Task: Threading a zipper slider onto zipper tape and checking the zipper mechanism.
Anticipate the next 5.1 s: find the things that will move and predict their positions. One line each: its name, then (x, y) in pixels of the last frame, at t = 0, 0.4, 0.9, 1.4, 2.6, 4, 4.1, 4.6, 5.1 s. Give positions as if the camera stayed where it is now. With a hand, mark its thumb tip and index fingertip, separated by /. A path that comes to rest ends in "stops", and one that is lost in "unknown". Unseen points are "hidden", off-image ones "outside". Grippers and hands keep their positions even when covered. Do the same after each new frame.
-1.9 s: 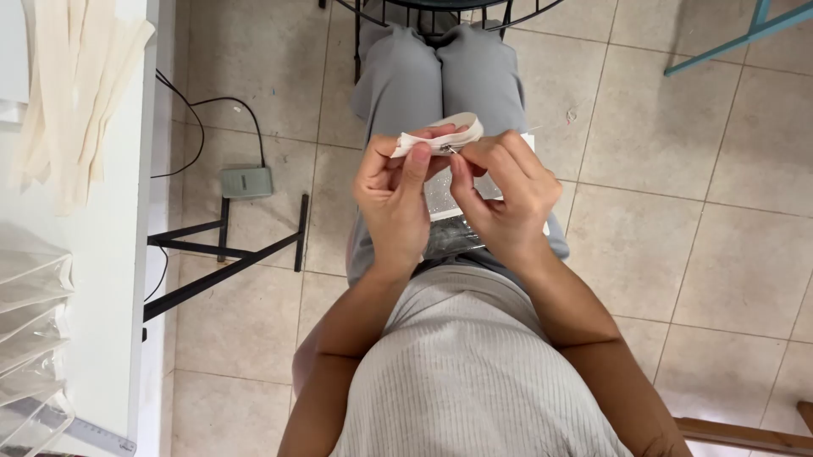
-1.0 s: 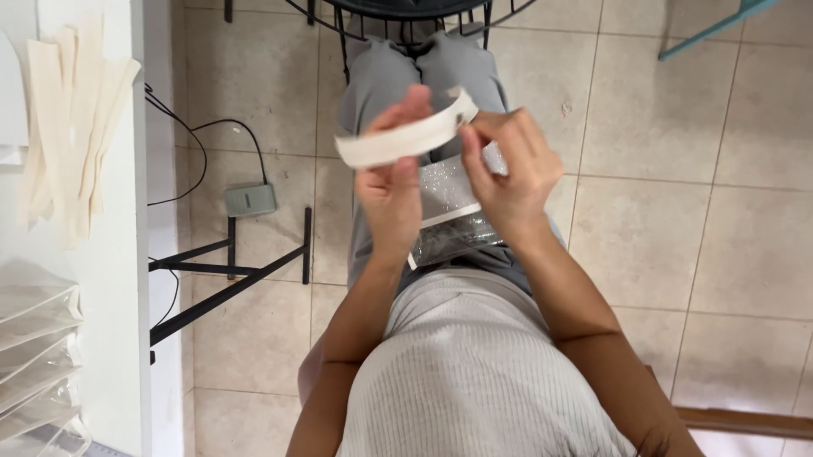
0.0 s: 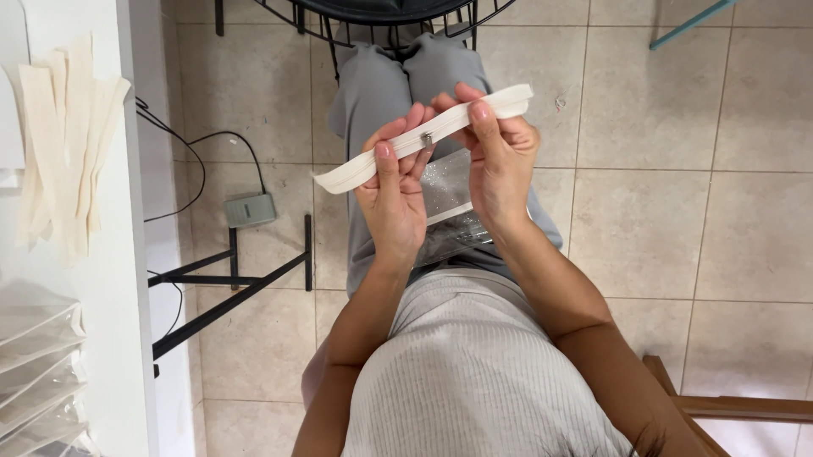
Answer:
cream zipper with metal slider: (426, 136) (433, 126) (416, 127) (411, 127) (404, 130) (376, 135) (378, 134) (362, 140) (354, 133)
left hand: (378, 147)/(400, 124) (395, 135)/(410, 111) (398, 132)/(404, 110) (394, 133)/(401, 109) (390, 135)/(394, 110) (402, 144)/(400, 111) (398, 143)/(396, 108) (390, 139)/(395, 124) (347, 127)/(353, 112)
right hand: (478, 105)/(459, 90) (486, 96)/(463, 82) (492, 94)/(470, 84) (496, 92)/(480, 95) (438, 129)/(436, 133) (444, 144)/(447, 149) (448, 139)/(450, 138) (423, 167)/(422, 164) (445, 149)/(434, 160)

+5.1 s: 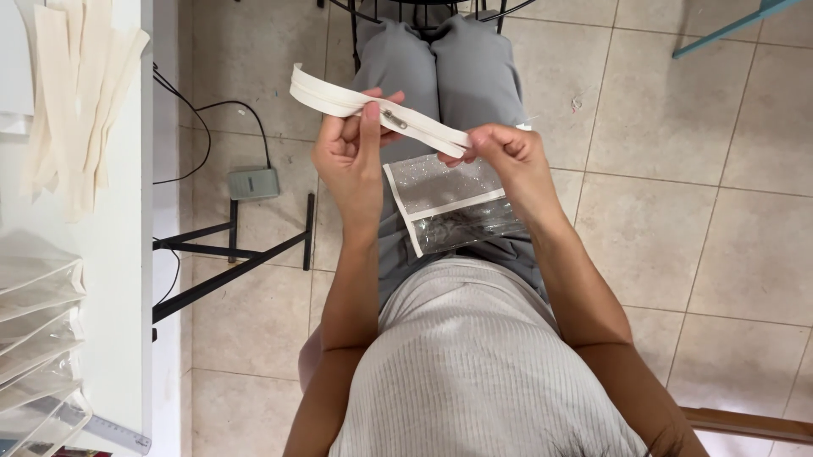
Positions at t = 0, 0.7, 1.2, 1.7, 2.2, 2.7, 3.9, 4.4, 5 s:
cream zipper with metal slider: (377, 113) (378, 115) (432, 109) (432, 119) (436, 124) (438, 125) outside outside outside
left hand: (373, 105)/(379, 90) (375, 108)/(378, 90) (356, 125)/(359, 122) (356, 135)/(357, 137) (356, 136)/(359, 137) (353, 133)/(357, 136) (374, 42)/(372, 33) (320, 108)/(321, 96) (441, 205)/(448, 185)
right hand: (469, 139)/(456, 150) (472, 138)/(469, 132) (517, 83)/(513, 77) (514, 102)/(513, 94) (525, 102)/(518, 95) (527, 103)/(524, 98) unknown

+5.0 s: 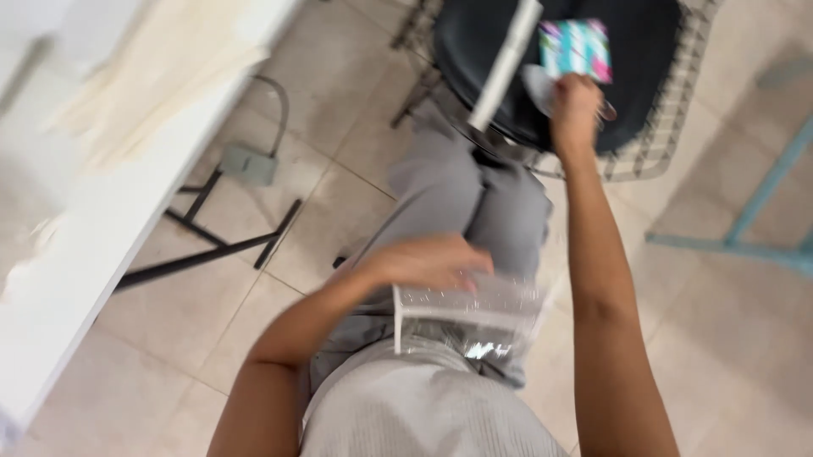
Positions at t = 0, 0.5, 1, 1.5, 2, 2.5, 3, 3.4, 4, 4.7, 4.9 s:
clear pouch with glitter panel: (467, 320) outside outside outside hidden hidden hidden hidden hidden hidden hidden
cream zipper tape strip: hidden hidden hidden (175, 109) (407, 231) (413, 242) (416, 242) (420, 245) (421, 236) (429, 236) (436, 239)
left hand: (474, 284)/(485, 268) outside (384, 68)/(390, 49) (241, 68)/(233, 59) (436, 287)/(455, 281) (407, 284)/(429, 292) (410, 196)/(409, 190) (434, 195)/(430, 188) (426, 185)/(429, 182) (437, 190)/(444, 191) (448, 200)/(456, 200)
right hand: (559, 88)/(558, 84) (556, 92)/(561, 89) (563, 126)/(566, 121) (525, 187)/(533, 189) (461, 214)/(462, 218) (429, 238)/(432, 238) (447, 210)/(443, 205) (442, 191)/(445, 189) (437, 185)/(440, 184) (481, 202)/(477, 182) (481, 208)/(484, 195)

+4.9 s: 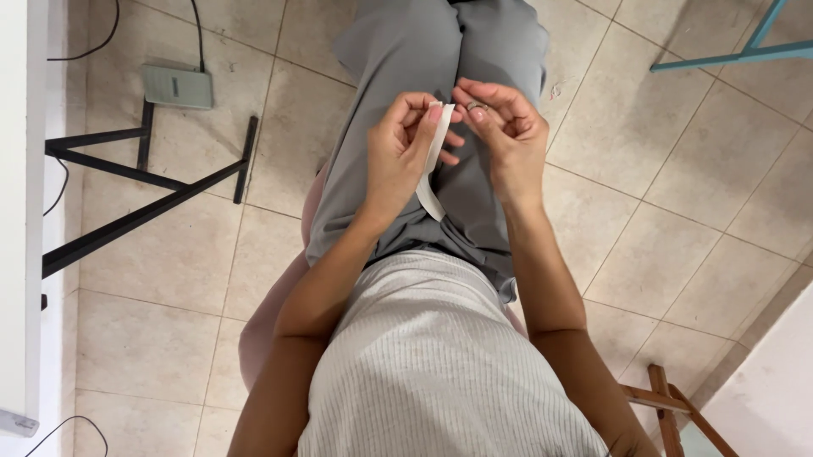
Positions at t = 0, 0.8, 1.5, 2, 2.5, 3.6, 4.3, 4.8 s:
cream zipper tape strip: (429, 163) (438, 162) (457, 161) (458, 161) (450, 169) (481, 205) (478, 195) (478, 197)
small metal zipper slider: (474, 108) (466, 125) (470, 138) (472, 139) (468, 131) (474, 143) stops
left hand: (434, 110)/(443, 107) (444, 126)/(450, 126) (462, 144)/(456, 139) (466, 142)/(459, 138) (452, 137)/(457, 132) (472, 152)/(478, 128) (463, 147)/(463, 136) (465, 143)/(464, 140)
right hand: (475, 111)/(476, 93) (476, 124)/(477, 116) (482, 136)/(485, 130) (483, 138)/(486, 131) (474, 147)/(496, 106) (477, 147)/(485, 143) stops

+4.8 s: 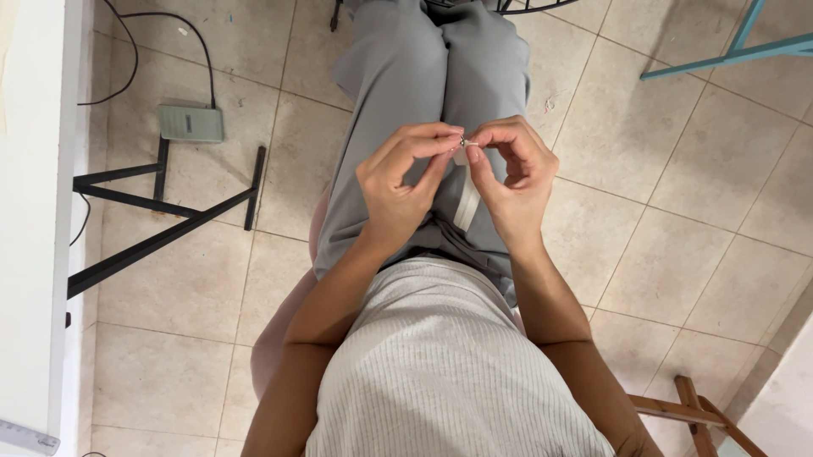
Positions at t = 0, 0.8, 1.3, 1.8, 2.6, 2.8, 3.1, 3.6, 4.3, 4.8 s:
cream zipper tape strip: (467, 193) (468, 197) (463, 185) (458, 184) hidden hidden hidden (454, 138) (410, 164) (430, 170)
small metal zipper slider: (464, 143) (469, 144) (464, 135) (469, 136) (477, 162) (478, 164) (480, 160) hidden hidden hidden
left hand: (451, 143)/(449, 139) (457, 145)/(461, 142) (457, 147)/(455, 138) (459, 155)/(464, 152) (465, 156)/(468, 151) (467, 158)/(470, 152) (466, 152)/(469, 147) (440, 127)/(441, 121) (407, 119)/(407, 118) (457, 150)/(451, 146)
right hand: (468, 148)/(474, 143) (466, 146)/(472, 141) (470, 140)/(472, 136) (479, 142)/(476, 138) (485, 165)/(485, 156) (488, 166)/(484, 158) (491, 157)/(485, 150) (480, 140)/(491, 123) (431, 198)/(430, 194) (487, 151)/(474, 117)

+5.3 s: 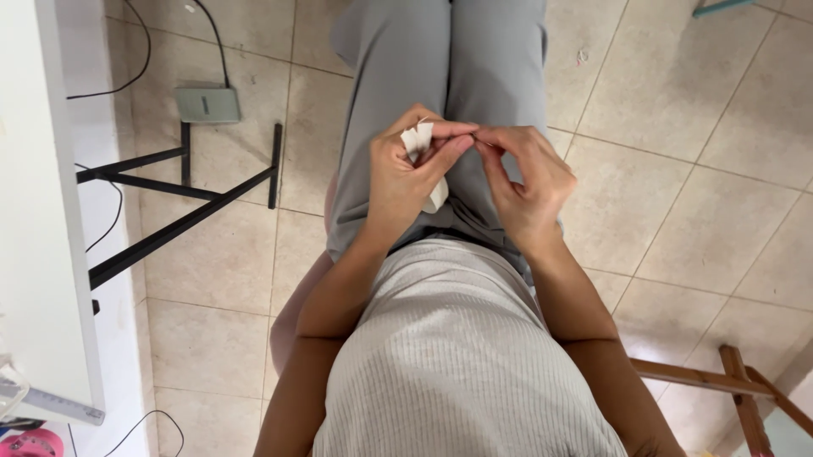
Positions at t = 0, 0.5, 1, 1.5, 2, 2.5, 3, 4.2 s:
cream zipper tape strip: (423, 152) (425, 154) (427, 162) (423, 176) (428, 179) (427, 171) (431, 175) (473, 181)
small metal zipper slider: (475, 137) (470, 146) (496, 129) (480, 147) (477, 157) (477, 155) (477, 157) (490, 166)
left hand: (467, 138)/(468, 123) (464, 148)/(468, 137) (436, 133)/(448, 128) (459, 161)/(459, 155) (463, 162)/(456, 161) (464, 158)/(461, 155) (468, 158)/(466, 154) (480, 163)/(477, 162)
right hand: (482, 138)/(489, 132) (469, 149)/(481, 142) (499, 128)/(508, 122) (487, 146)/(499, 141) (481, 156)/(492, 149) (482, 154)/(490, 144) (483, 156)/(492, 147) (487, 169)/(504, 161)

